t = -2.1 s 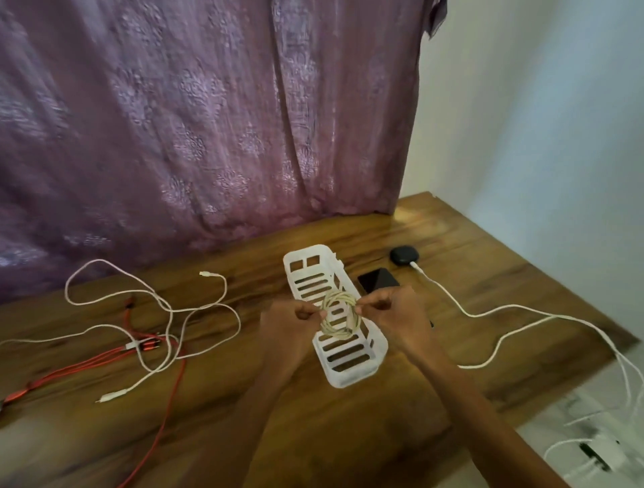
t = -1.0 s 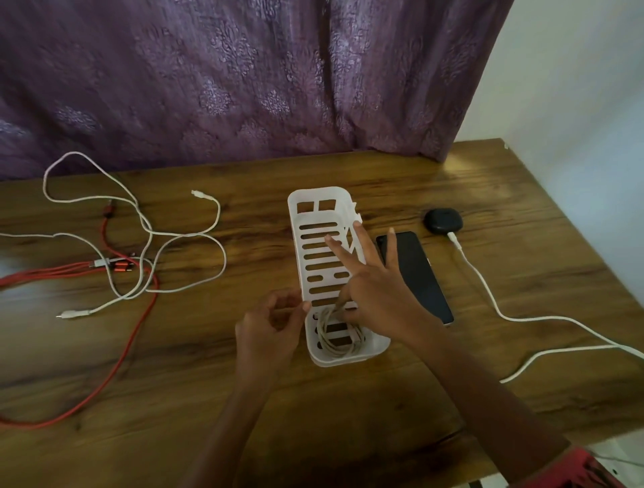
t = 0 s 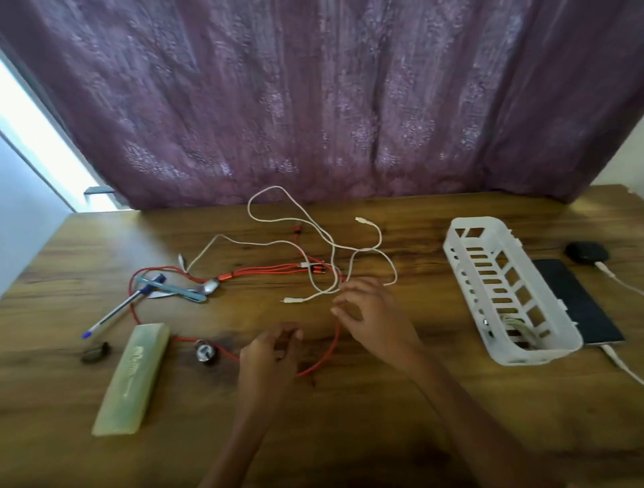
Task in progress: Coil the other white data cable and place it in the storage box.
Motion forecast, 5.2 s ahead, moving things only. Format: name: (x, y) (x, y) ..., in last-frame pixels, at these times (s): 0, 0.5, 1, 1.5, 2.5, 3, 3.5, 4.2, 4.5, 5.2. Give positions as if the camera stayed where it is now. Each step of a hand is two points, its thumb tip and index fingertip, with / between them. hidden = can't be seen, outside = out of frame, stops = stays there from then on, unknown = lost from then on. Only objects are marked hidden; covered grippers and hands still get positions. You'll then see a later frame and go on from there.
thick white data cable: (322, 233) (319, 231) (293, 248) (334, 261) (326, 205) (339, 173) (350, 135) (298, 137) (322, 156) (341, 180)
left hand: (295, 328)/(299, 326) (258, 317)/(265, 314) (291, 258)/(296, 231) (312, 222)/(319, 233) (304, 149)/(307, 130) (336, 149)/(361, 154) (337, 99)/(359, 112) (308, 107)/(312, 92) (339, 142)/(346, 122) (336, 142)/(355, 160)
right hand: (328, 304)/(328, 294) (297, 297)/(296, 291) (313, 252)/(294, 243) (327, 214)/(327, 211) (354, 212)/(328, 181) (364, 125)/(352, 124) (375, 85)/(374, 78) (361, 185)/(354, 182) (367, 164)/(358, 170) (373, 137)/(359, 140)

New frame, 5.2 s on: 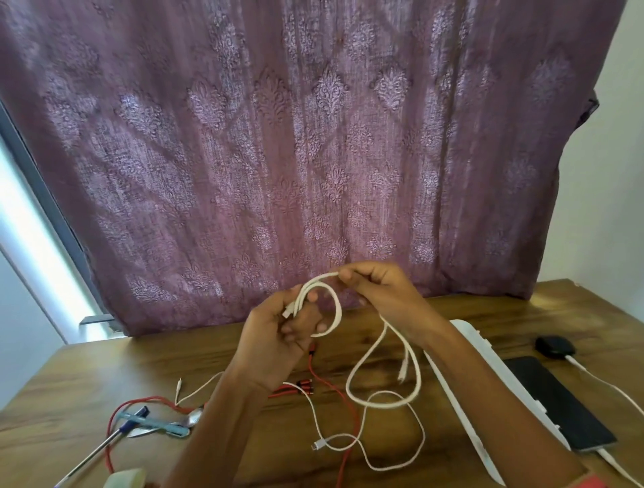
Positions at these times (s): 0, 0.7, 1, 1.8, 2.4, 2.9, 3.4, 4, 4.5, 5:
thick white data cable: (318, 303) (294, 300) (305, 303) (335, 320) (333, 327) (329, 329) (288, 312) (296, 315) (323, 308) (327, 303)
left hand: (305, 286)/(318, 302) (291, 281)/(310, 284) (318, 308)/(317, 311) (318, 294)/(327, 321) (325, 309)/(325, 305) (321, 316)/(332, 315) (271, 303)/(278, 304) (279, 308)/(287, 307) (309, 300)/(320, 298) (315, 299)/(325, 287)
right hand: (336, 275)/(325, 279) (328, 344)/(321, 325) (342, 333)/(328, 331) (329, 307)/(315, 305) (325, 308)/(321, 316) (318, 314)/(319, 310) (367, 304)/(361, 302) (377, 329)/(375, 338) (341, 292)/(338, 281) (332, 295)/(323, 293)

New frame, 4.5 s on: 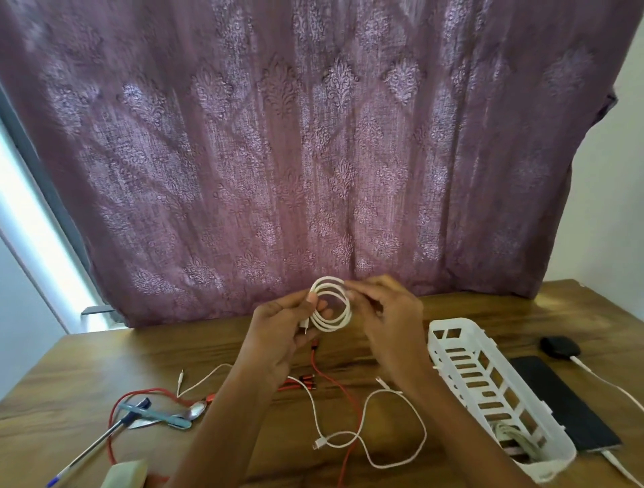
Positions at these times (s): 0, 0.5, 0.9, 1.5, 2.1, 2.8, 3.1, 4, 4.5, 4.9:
thick white data cable: (330, 304) (335, 299) (335, 304) (345, 307) (351, 305) (340, 305) (340, 303) (336, 271) (325, 288) (318, 286)
left hand: (316, 295)/(327, 294) (322, 295)/(332, 283) (322, 299)/(341, 286) (330, 296)/(342, 278) (337, 301)/(347, 286) (330, 303)/(341, 285) (329, 302)/(341, 280) (319, 271)/(329, 257) (306, 286)/(314, 268) (301, 285)/(311, 273)
right hand: (349, 288)/(346, 277) (339, 291)/(331, 289) (338, 311)/(334, 305) (337, 310)/(331, 301) (363, 296)/(374, 301) (345, 297)/(353, 309) (353, 289)/(354, 303) (370, 285)/(372, 249) (417, 238)/(400, 251) (425, 264)/(438, 255)

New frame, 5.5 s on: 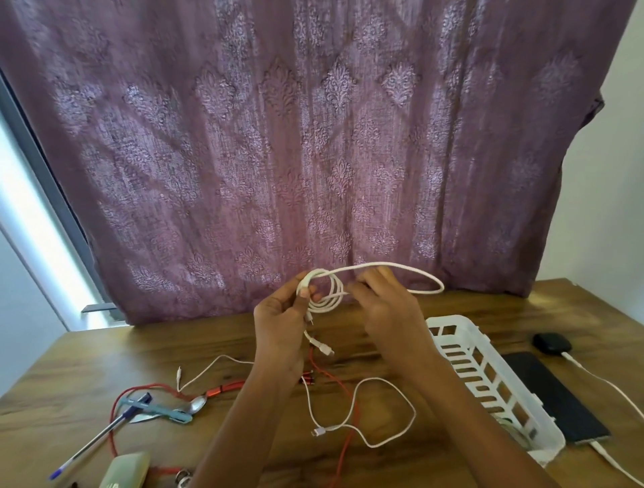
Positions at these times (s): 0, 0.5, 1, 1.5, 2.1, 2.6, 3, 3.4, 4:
thick white data cable: (322, 290) (312, 289) (302, 281) (322, 283) (354, 290) (350, 304) (353, 297) (354, 294) (355, 285)
left hand: (307, 289)/(315, 274) (295, 288)/(302, 275) (288, 284)/(293, 273) (308, 285)/(313, 272) (342, 280)/(358, 282) (341, 297)/(353, 293) (339, 290)/(356, 284) (339, 291)/(357, 282) (341, 282)/(358, 270)
right hand: (367, 294)/(355, 289) (431, 272)/(424, 270) (388, 332)/(377, 331) (356, 297)/(350, 290) (350, 266)/(351, 271) (350, 291)/(346, 280) (359, 276)/(372, 262) (355, 281)/(354, 270) (365, 273)/(364, 268)

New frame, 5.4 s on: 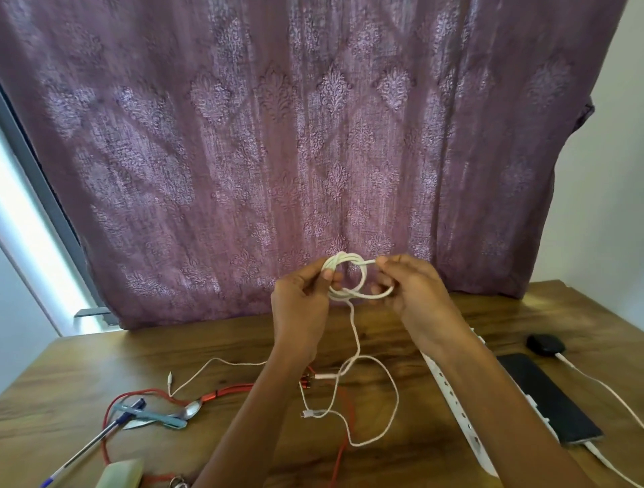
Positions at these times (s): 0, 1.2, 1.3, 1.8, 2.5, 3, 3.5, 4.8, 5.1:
thick white data cable: (345, 276) (306, 280) (311, 282) (334, 285) (327, 276) (329, 281) (335, 306) (325, 289) (333, 289)
left hand: (327, 270)/(337, 252) (292, 278)/(306, 272) (294, 280)/(311, 276) (314, 284)/(321, 266) (312, 277)/(320, 272) (322, 288)/(329, 278) (333, 290)/(345, 274) (313, 284)/(322, 269) (320, 286)/(328, 267)
right hand: (375, 259)/(378, 269) (434, 242)/(413, 241) (444, 241)/(419, 240) (452, 248)/(439, 246) (375, 273)/(375, 256) (346, 266)/(354, 276) (341, 287)/(343, 283) (329, 291)/(344, 273) (335, 288)/(329, 283)

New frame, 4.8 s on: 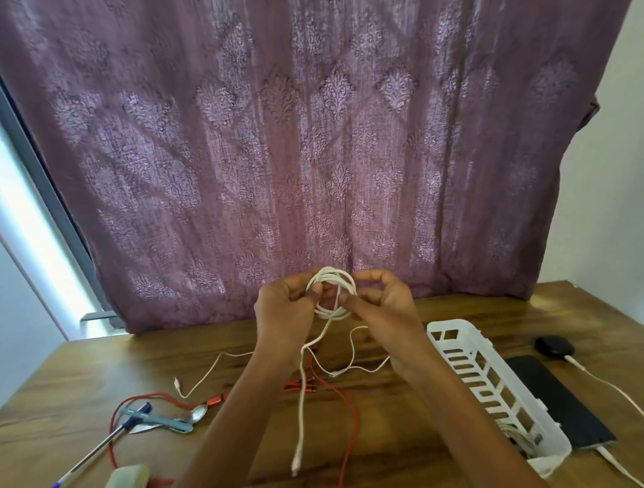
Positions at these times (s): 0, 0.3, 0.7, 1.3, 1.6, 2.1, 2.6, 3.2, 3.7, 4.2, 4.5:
thick white data cable: (331, 293) (339, 293) (339, 297) (339, 293) (338, 293) (326, 279) (316, 279) (311, 284) (333, 310) (346, 319) (351, 316)
left hand: (319, 287)/(327, 272) (325, 289)/(334, 270) (324, 286)/(335, 273) (319, 283)/(332, 265) (318, 282)/(329, 265) (309, 271)/(317, 259) (303, 275)/(301, 261) (301, 283)/(301, 271) (336, 300)/(322, 273) (353, 307)/(363, 298) (349, 302)/(356, 295)
right hand: (336, 295)/(350, 276) (342, 291)/(335, 287) (347, 295)/(356, 289) (354, 291)/(351, 308) (369, 284)/(360, 296) (329, 338)/(332, 300) (398, 268)/(374, 281) (381, 297)/(370, 307) (344, 301)/(337, 300) (355, 295)/(357, 298) (362, 289)/(363, 287)

